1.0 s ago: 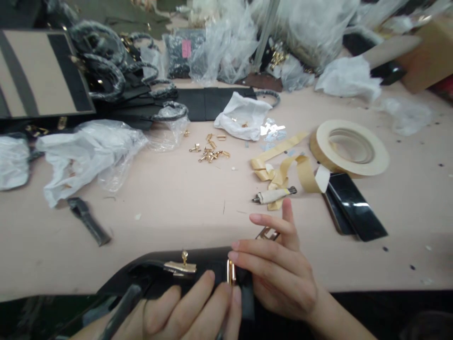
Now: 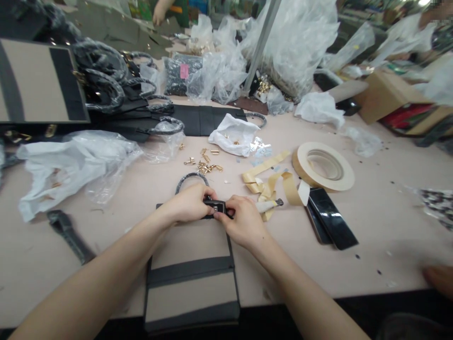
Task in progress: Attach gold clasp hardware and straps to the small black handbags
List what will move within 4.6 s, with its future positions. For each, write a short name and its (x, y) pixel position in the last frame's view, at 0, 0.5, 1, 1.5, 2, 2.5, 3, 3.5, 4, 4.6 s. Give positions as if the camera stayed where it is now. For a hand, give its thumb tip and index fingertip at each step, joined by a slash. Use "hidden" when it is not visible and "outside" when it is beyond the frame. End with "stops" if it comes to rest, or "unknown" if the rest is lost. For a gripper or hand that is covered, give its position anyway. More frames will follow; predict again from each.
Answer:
tape-wrapped metal hand tool: (268, 205) (268, 205) (274, 198) (241, 214) (237, 196) (218, 196) (227, 208) (213, 214) (206, 219) (207, 222)
right hand: (216, 213)/(222, 220) (231, 208)/(229, 204) (272, 201)/(270, 185) (241, 218)/(237, 216) (247, 164)/(242, 180) (222, 169)/(217, 187) (240, 188)/(230, 202) (225, 194)/(217, 216) (222, 197)/(213, 217) (219, 198)/(213, 220)

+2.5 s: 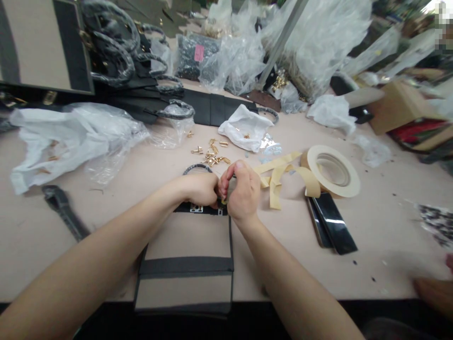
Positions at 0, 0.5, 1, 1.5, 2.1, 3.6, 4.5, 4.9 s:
black and beige handbag panel with handle: (188, 253) (188, 254) (188, 251) (188, 249) (186, 252) (187, 254) (191, 258) (192, 264)
tape-wrapped metal hand tool: (231, 188) (242, 201) (228, 206) (220, 210) (222, 213) (227, 206) (279, 223) (298, 229)
left hand: (216, 208)/(218, 203) (215, 204)/(219, 205) (213, 205)/(216, 203) (214, 202)/(215, 198) (214, 201)/(214, 198) (218, 203)/(217, 199) (215, 202)/(218, 203) (228, 211)/(220, 209)
right hand: (238, 160)/(229, 179) (258, 181)/(245, 195) (242, 187)/(230, 209) (240, 189)/(226, 210) (237, 190)/(226, 212) (247, 187)/(233, 207) (262, 193)/(259, 210) (259, 217)/(257, 206)

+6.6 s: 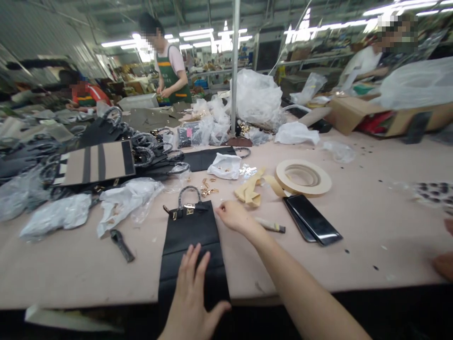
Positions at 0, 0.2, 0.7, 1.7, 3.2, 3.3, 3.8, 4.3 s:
black and beige handbag panel with handle: (193, 250) (192, 252) (191, 253) (197, 264) (192, 261) stops
gold metal strap loop: hidden hidden (203, 207) (220, 219) (209, 226) (211, 224) (205, 231) (205, 232)
left hand: (216, 288)/(208, 252) (234, 304)/(225, 266) (229, 301)/(224, 266) (211, 225)/(210, 220) (206, 221)/(208, 221) (204, 220)/(209, 221) (204, 221)/(209, 223) (203, 229)/(210, 219)
right hand: (215, 208)/(217, 213) (213, 186)/(215, 183) (199, 208)/(202, 208) (219, 216)/(218, 212) (204, 234)/(207, 225) (205, 231)/(209, 223) (207, 231)/(205, 227) (213, 228)/(209, 230)

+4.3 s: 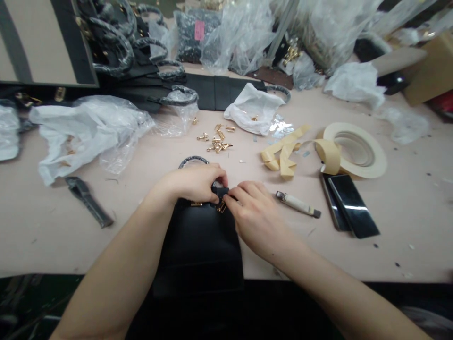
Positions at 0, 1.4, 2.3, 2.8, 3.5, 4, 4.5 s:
gold metal strap loop: (222, 207) (226, 205) (209, 218) (208, 235) (230, 197) (234, 193) (235, 193)
left hand: (215, 200)/(225, 187) (217, 196)/(224, 189) (214, 201)/(225, 193) (236, 205)/(224, 194) (223, 201)/(230, 190) (226, 196)/(232, 189) (221, 192)/(235, 189)
right hand: (235, 204)/(227, 204) (223, 212)/(218, 202) (229, 231)/(224, 226) (222, 238)/(211, 235) (233, 195)/(230, 191) (231, 199)/(232, 185) (233, 199)/(233, 188)

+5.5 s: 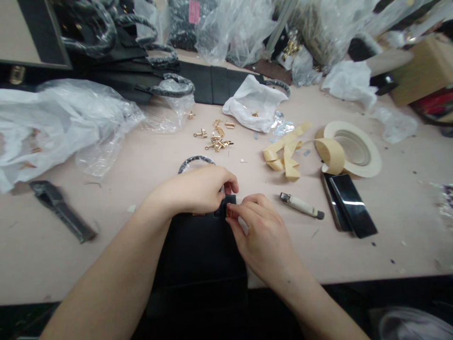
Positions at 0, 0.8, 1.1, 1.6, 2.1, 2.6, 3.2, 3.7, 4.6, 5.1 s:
black and beige handbag panel with handle: (200, 255) (201, 259) (199, 259) (201, 258) (203, 259) (203, 259) hidden outside (242, 278) (249, 265)
left hand: (221, 195)/(235, 197) (225, 197)/(237, 196) (223, 203)/(236, 195) (221, 205)/(235, 195) (224, 197)/(237, 196) (230, 217)/(245, 197) unknown
right hand: (231, 216)/(222, 211) (233, 215)/(227, 206) (225, 218)/(240, 201) (229, 215)/(230, 211) (231, 215)/(231, 210) (230, 216)/(231, 207) outside/(218, 275) (354, 280)/(307, 215) (280, 267)/(270, 234) (293, 130)/(290, 132)

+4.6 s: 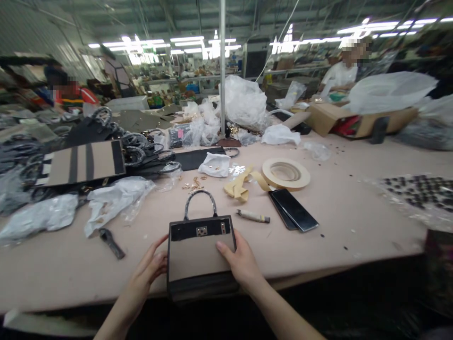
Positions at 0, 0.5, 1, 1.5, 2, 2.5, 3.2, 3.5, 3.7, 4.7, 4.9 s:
black and beige handbag panel with handle: (202, 257) (204, 246) (203, 250) (203, 254) (196, 250) stops
small silver backing plate: hidden hidden hidden (216, 182) (185, 227) stops
left hand: (162, 252)/(167, 237) (188, 214)/(190, 211) (186, 226)/(190, 223) (185, 230)/(188, 229) (181, 229)/(186, 228) (184, 228)/(187, 228) (183, 226)/(189, 228) stops
right hand: (217, 241)/(218, 229) (229, 173)/(230, 174) (227, 180)/(227, 178) (214, 180)/(214, 178) (185, 224)/(184, 224) (188, 223)/(186, 225) (186, 223)/(181, 223) (187, 224)/(180, 223) (188, 228)/(188, 222) (187, 224)/(182, 224) (188, 224)/(183, 224)

